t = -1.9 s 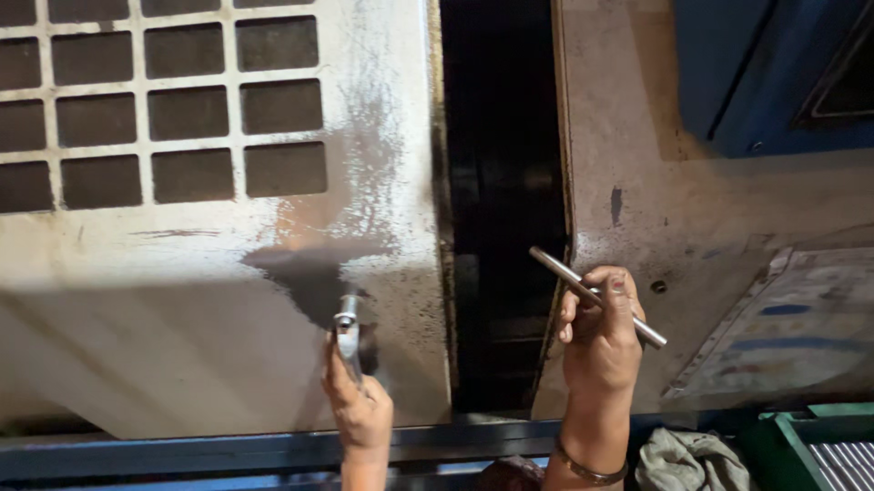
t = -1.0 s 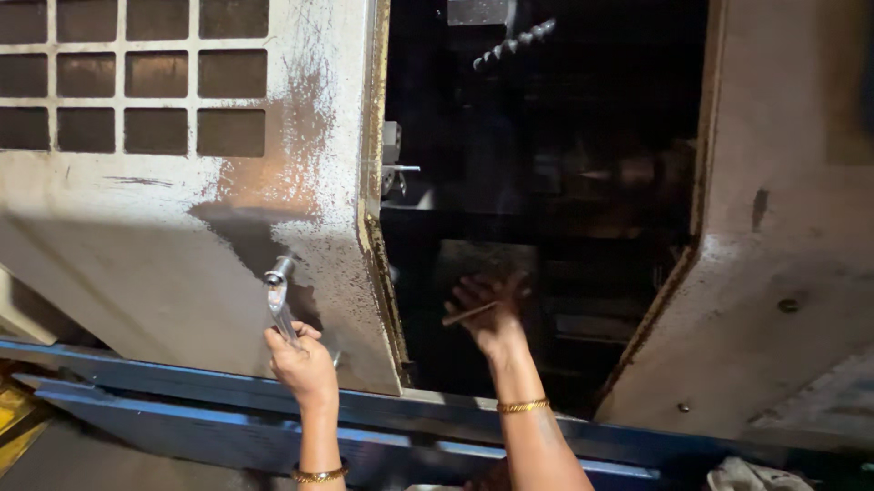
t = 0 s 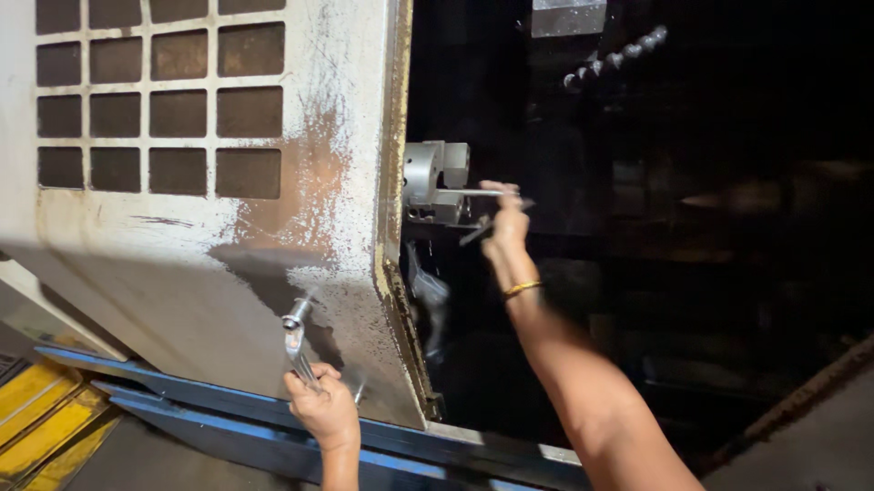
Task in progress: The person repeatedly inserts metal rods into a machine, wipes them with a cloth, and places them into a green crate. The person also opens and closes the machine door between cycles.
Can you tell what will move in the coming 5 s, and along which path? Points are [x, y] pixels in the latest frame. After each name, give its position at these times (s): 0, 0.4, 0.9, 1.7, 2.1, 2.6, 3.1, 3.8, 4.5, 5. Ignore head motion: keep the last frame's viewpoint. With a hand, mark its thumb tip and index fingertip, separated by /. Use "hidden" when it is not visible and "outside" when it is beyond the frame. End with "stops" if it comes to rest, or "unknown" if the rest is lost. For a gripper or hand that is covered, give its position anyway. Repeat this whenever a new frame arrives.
sliding machine door with grid window: [184, 225] [194, 225] [195, 225] [211, 215] [218, 206] [216, 208] [212, 208] [205, 206] [219, 193] [300, 196]
steel rod: [492, 225] [507, 207] [488, 194] [463, 189] [466, 187] [469, 188] [474, 188] [476, 186] [485, 181] [485, 181]
steel rod: [474, 192] [526, 182] [484, 244] [468, 204] [470, 199] [468, 202] [470, 210] [469, 211] [509, 232] outside
left hand: [318, 375]/[317, 372] [325, 375]/[323, 372] [326, 374]/[323, 373] [330, 356]/[329, 355] [332, 347]/[332, 345] [334, 345]/[333, 348] [333, 352]/[333, 349] [324, 343]/[323, 345] [334, 322]/[329, 314] [360, 302]/[351, 296]
right hand: [511, 171]/[488, 173] [583, 167]/[537, 170] [513, 164]/[489, 192] [444, 181]/[507, 172] [445, 185]/[506, 167] [447, 195]/[506, 164] [443, 202]/[506, 159] [443, 208]/[501, 160] [478, 227]/[489, 203] outside

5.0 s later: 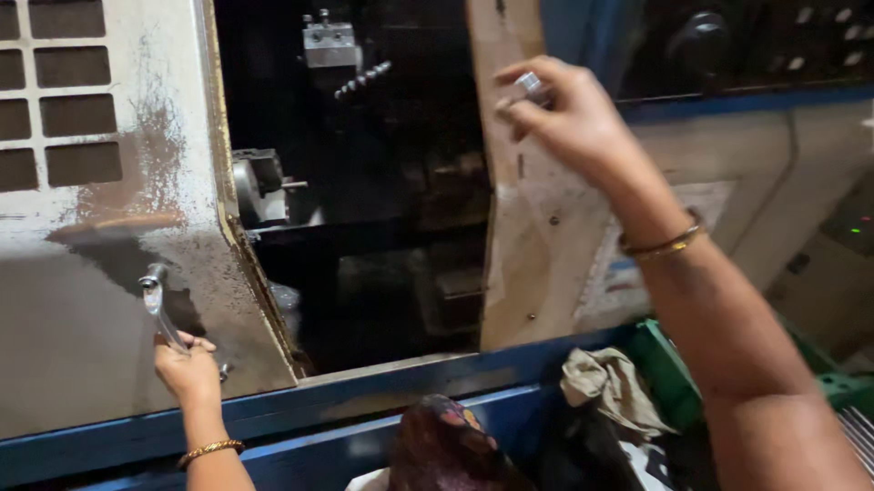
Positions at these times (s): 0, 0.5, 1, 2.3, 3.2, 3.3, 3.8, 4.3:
sliding machine door with grid window: [102, 239] [104, 220] [131, 214] [177, 268] stops
steel rod: [526, 87] [596, 27] [462, 134] [383, 388] [376, 402] [376, 402] [393, 416] hidden
left hand: [197, 332]/[185, 326] [239, 308]/[229, 300] [297, 304]/[300, 298] [336, 412]/[341, 393] [366, 394]/[372, 390] [365, 395]/[373, 392] [379, 399]/[380, 398] [380, 394]/[385, 389]
right hand: [507, 106]/[499, 79] [577, 54]/outside [452, 161]/[466, 102] [401, 404]/[384, 378] [388, 415]/[387, 414] [390, 413]/[387, 415] [397, 405]/[385, 424] [566, 388]/[581, 387]

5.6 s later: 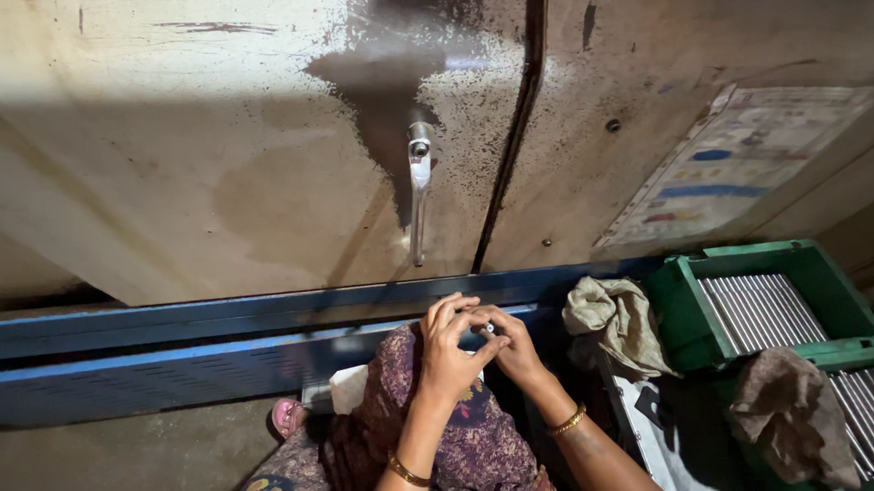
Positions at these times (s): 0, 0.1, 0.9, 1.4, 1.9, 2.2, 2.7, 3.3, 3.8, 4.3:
steel rod: [490, 329] [490, 329] [495, 333] [527, 323] [655, 387] [646, 388] [531, 306] [457, 334] [452, 345] [440, 350]
small flat metal gauge: [647, 401] [647, 401] [647, 401] [647, 401] [601, 369] [571, 349] [518, 313] [428, 334] [413, 337] [419, 340]
left hand: [505, 340]/[482, 321] [504, 339]/[481, 323] [492, 324]/[488, 319] [520, 328]/[521, 322] [625, 366]/[619, 365] [619, 360]/[612, 356] [510, 307]/[507, 289] [409, 309]/[427, 301] [396, 303]/[414, 322] [403, 304]/[418, 323]
right hand: [480, 330]/[473, 319] [482, 332]/[475, 321] [487, 334]/[479, 321] [526, 339]/[524, 326] [654, 405]/[667, 395] [649, 406]/[653, 382] [528, 339]/[545, 320] [459, 348]/[453, 332] [460, 356]/[455, 344] [444, 362]/[440, 346]

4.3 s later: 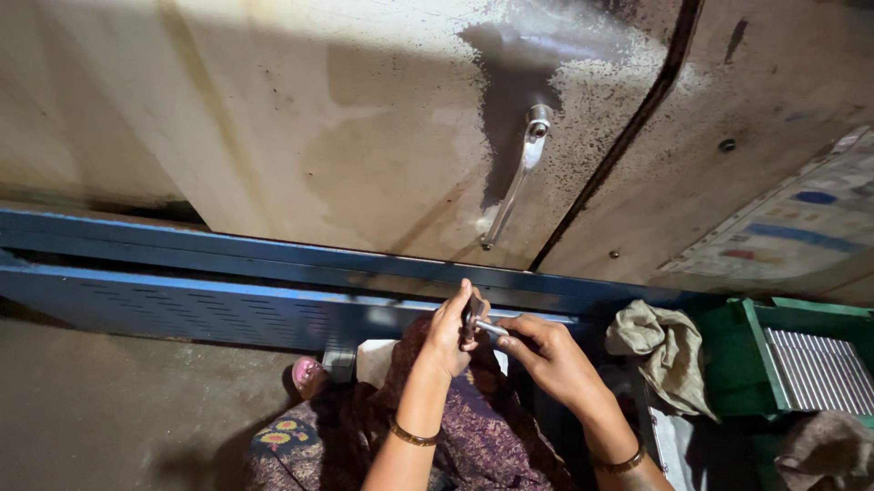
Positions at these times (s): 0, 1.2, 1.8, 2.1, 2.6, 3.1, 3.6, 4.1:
steel rod: [496, 330] [496, 328] [500, 330] [524, 315] [503, 325] [498, 326] [500, 326] [513, 319]
right hand: [499, 341]/[496, 326] [500, 342]/[498, 327] [508, 344]/[503, 331] [522, 346]/[526, 312] [517, 336]/[517, 336] [511, 332]/[516, 346] [509, 331]/[512, 342] [521, 333]/[522, 317]

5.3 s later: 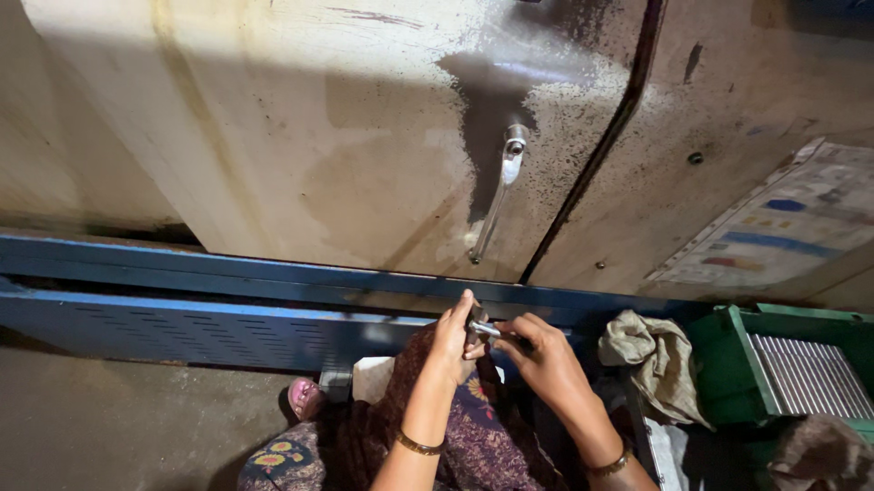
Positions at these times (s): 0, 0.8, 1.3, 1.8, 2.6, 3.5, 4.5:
steel rod: [489, 330] [491, 336] [499, 334] [602, 316] [696, 426] [798, 367] hidden
small flat metal gauge: [475, 321] [477, 323] [484, 324] [539, 322] [682, 416] [699, 452] [699, 452]
left hand: [465, 292]/[475, 314] [470, 292]/[477, 316] [475, 290]/[482, 309] [532, 284]/[540, 309] [677, 404]/[671, 406] [681, 401]/[682, 403] [664, 387]/[664, 386]
right hand: [497, 345]/[500, 328] [500, 346]/[497, 331] [507, 342]/[505, 330] [606, 332]/[608, 318] [700, 445]/[703, 427] [802, 381]/[806, 361] [709, 372]/[733, 335]

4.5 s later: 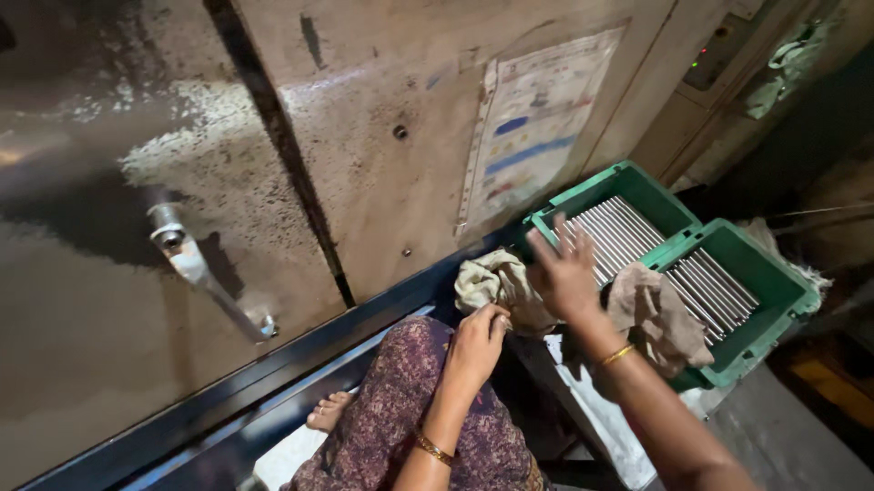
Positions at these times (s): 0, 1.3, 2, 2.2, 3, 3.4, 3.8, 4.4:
cream wiping cloth: [497, 286] [485, 267] [424, 280] [422, 283] [486, 290] [480, 295] [441, 303] [382, 372]
steel rod: hidden hidden hidden hidden hidden hidden [689, 298] [375, 323]
left hand: [502, 316]/[503, 314] [488, 311]/[480, 295] [404, 289]/[409, 276] [415, 284]/[422, 275] [483, 297]/[476, 276] [476, 302]/[468, 281] [435, 316]/[421, 291] [395, 420]/[367, 370]
right hand: [533, 273]/[531, 235] [479, 273]/[483, 253] [403, 323]/[391, 306] [415, 322]/[412, 309] [704, 297]/[704, 290] [695, 294]/[707, 293] [691, 301]/[698, 299] [444, 344]/[433, 349]

